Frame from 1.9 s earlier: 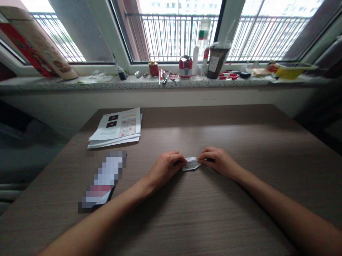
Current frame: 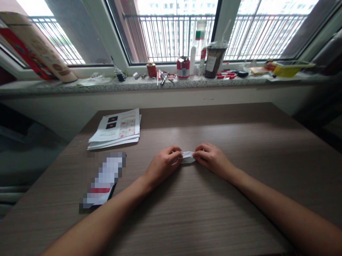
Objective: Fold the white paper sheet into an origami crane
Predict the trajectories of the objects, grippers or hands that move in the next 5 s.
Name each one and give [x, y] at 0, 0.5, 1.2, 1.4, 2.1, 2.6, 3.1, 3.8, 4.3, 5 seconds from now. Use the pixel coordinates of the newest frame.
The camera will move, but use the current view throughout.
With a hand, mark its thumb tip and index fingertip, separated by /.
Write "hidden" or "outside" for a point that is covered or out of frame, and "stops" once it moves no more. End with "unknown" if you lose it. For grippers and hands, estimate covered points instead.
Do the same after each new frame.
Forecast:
left hand: [181, 159]/[182, 159] [186, 174]/[192, 162] [192, 183]/[195, 163] [191, 181]/[195, 164] [187, 163]/[191, 159] [186, 160]/[187, 152] [186, 161]/[186, 153] [186, 160]/[186, 152] [186, 161]/[188, 157] [186, 165]/[188, 160]
right hand: [195, 158]/[194, 159] [198, 162]/[192, 153] [197, 160]/[191, 144] [198, 158]/[192, 143] [195, 160]/[193, 156] [194, 160]/[192, 150] [194, 160]/[193, 150] [194, 160]/[195, 156] [195, 159]/[194, 159] [197, 164]/[192, 161]

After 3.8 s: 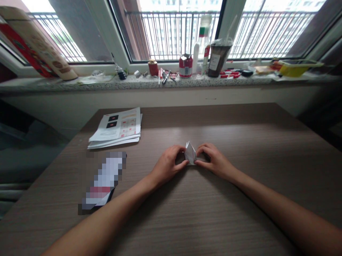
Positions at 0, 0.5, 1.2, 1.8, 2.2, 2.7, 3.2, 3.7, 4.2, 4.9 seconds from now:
folded white origami paper: [191, 154] [191, 154] [191, 157] [192, 160] [191, 155] [191, 156] [190, 156] [192, 160] stops
left hand: [187, 162]/[188, 153] [187, 162]/[190, 158] [187, 166]/[189, 162] [188, 166]/[189, 164] [186, 163]/[190, 162] [186, 161]/[188, 162] [186, 162]/[187, 162] [188, 167]/[189, 166] [184, 172]/[192, 165] [186, 176]/[193, 164]
right hand: [196, 161]/[197, 157] [197, 160]/[195, 160] [199, 166]/[193, 163] [201, 166]/[194, 162] [199, 162]/[195, 162] [197, 160]/[196, 161] [198, 164]/[195, 163] [201, 167]/[193, 164] [202, 171]/[192, 163] [203, 172]/[192, 162]

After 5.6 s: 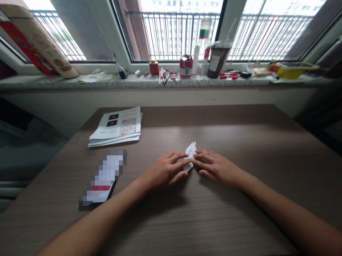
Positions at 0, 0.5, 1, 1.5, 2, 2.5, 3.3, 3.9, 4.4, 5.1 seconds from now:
left hand: [186, 174]/[193, 161] [184, 170]/[187, 163] [183, 165]/[185, 163] [184, 165]/[187, 162] [181, 157]/[180, 157] [181, 158]/[182, 155] [186, 161]/[187, 160] [186, 162]/[188, 153] [186, 163]/[189, 151] [185, 163]/[187, 159]
right hand: [200, 172]/[191, 161] [200, 166]/[192, 156] [199, 164]/[193, 160] [202, 158]/[197, 158] [203, 154]/[199, 147] [196, 169]/[187, 162] [195, 161]/[193, 157] [195, 161]/[193, 152] [195, 161]/[194, 152] [195, 163]/[193, 161]

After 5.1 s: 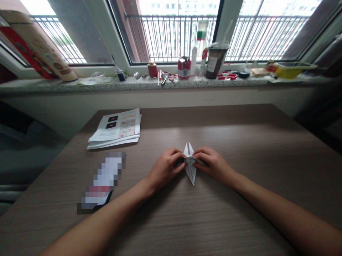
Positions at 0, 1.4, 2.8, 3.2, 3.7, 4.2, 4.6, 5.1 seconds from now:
left hand: [185, 164]/[187, 161] [184, 168]/[188, 164] [183, 168]/[187, 162] [186, 168]/[189, 163] [188, 163]/[188, 159] [190, 162]/[190, 163] [192, 164]/[191, 165] [186, 156]/[184, 157]
right hand: [194, 164]/[193, 162] [198, 168]/[190, 164] [197, 167]/[191, 164] [193, 164]/[191, 157] [193, 166]/[194, 160] [195, 162]/[194, 164] [193, 164]/[194, 166] [198, 155]/[198, 150]

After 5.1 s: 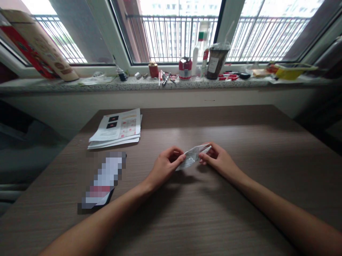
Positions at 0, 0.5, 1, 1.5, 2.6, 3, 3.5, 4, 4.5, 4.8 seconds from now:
folded white origami paper: [192, 156] [193, 157] [192, 161] [191, 162] [194, 167] [200, 175] [204, 175] [204, 176] [197, 173] [200, 168]
left hand: [187, 156]/[185, 157] [191, 161]/[188, 159] [192, 161]/[190, 165] [192, 160]/[188, 166] [187, 155]/[186, 155] [192, 160]/[188, 160] [190, 158]/[190, 157] [190, 157]/[190, 155] [190, 157]/[189, 157] [191, 160]/[188, 158]
right hand: [199, 155]/[199, 150] [196, 159]/[199, 166] [194, 162]/[200, 169] [194, 161]/[199, 169] [195, 166]/[197, 169] [193, 165]/[193, 166] [194, 165]/[193, 167] [194, 166]/[193, 167] [194, 163]/[193, 165] [196, 159]/[196, 160]

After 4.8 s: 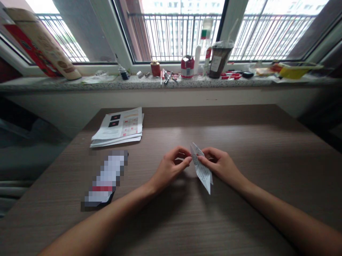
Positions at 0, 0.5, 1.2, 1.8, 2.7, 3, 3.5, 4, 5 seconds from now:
folded white origami paper: [201, 168] [194, 166] [197, 166] [202, 176] [207, 179] [207, 180] [207, 177] [207, 176] [211, 178]
left hand: [192, 159]/[190, 158] [191, 157]/[189, 156] [190, 156]/[191, 154] [191, 156]/[189, 150] [190, 160]/[190, 161] [190, 160]/[190, 163] [194, 161]/[193, 161] [195, 160]/[194, 161] [198, 163]/[196, 166]
right hand: [198, 159]/[198, 159] [197, 164]/[189, 159] [196, 163]/[194, 154] [196, 164]/[195, 166] [195, 167]/[195, 168] [195, 165]/[194, 166] [196, 162]/[195, 163] [196, 161]/[195, 161] [199, 159]/[200, 161]

